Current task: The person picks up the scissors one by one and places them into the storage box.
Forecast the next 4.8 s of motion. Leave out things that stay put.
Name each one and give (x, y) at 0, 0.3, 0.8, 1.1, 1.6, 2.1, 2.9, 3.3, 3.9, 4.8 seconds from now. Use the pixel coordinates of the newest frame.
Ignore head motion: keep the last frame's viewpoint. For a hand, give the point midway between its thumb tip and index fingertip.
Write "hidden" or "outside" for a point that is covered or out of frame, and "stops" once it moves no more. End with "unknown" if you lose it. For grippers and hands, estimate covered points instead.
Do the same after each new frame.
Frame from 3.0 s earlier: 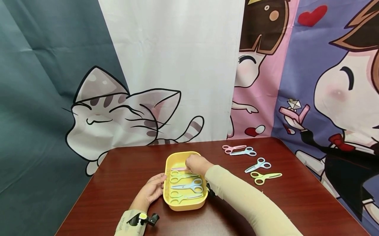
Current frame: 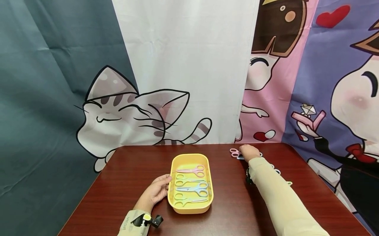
pink scissors: (238, 152) (238, 151) (215, 145) (195, 150) (182, 166) (184, 171) stops
light blue scissors: (243, 157) (243, 157) (243, 157) (243, 157) (243, 157) (243, 157) (243, 157) (243, 157) (248, 157) (210, 150)
right hand: (244, 155) (243, 151) (220, 146) (199, 152) (186, 166) (188, 174) (189, 166) (220, 150) (251, 158) (214, 152)

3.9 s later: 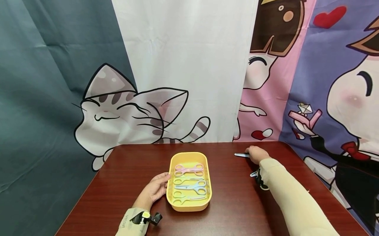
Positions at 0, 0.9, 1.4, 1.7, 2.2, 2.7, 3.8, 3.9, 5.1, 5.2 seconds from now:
light blue scissors: (247, 155) (208, 148) (187, 168) (186, 176) (182, 181) (184, 180) (189, 180) stops
light green scissors: (279, 182) (279, 182) (279, 182) (279, 182) (279, 182) (279, 182) (279, 182) (279, 182) (224, 168) (216, 167)
right hand: (249, 157) (212, 151) (190, 171) (187, 178) (188, 181) (188, 180) (260, 166) (267, 173) (228, 169) (219, 168)

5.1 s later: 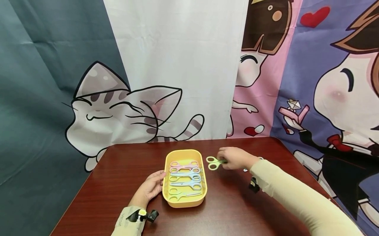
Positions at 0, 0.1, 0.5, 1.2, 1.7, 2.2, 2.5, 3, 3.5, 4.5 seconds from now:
light green scissors: (219, 162) (211, 162) (188, 169) (181, 182) (181, 185) stops
light blue scissors: (247, 169) (247, 169) (247, 169) (247, 169) (247, 169) (247, 169) (247, 169) (257, 165) (253, 164) (188, 178)
right hand: (222, 165) (214, 164) (190, 171) (184, 183) (186, 185) (198, 162) (228, 153) (255, 166) (252, 165) (187, 181)

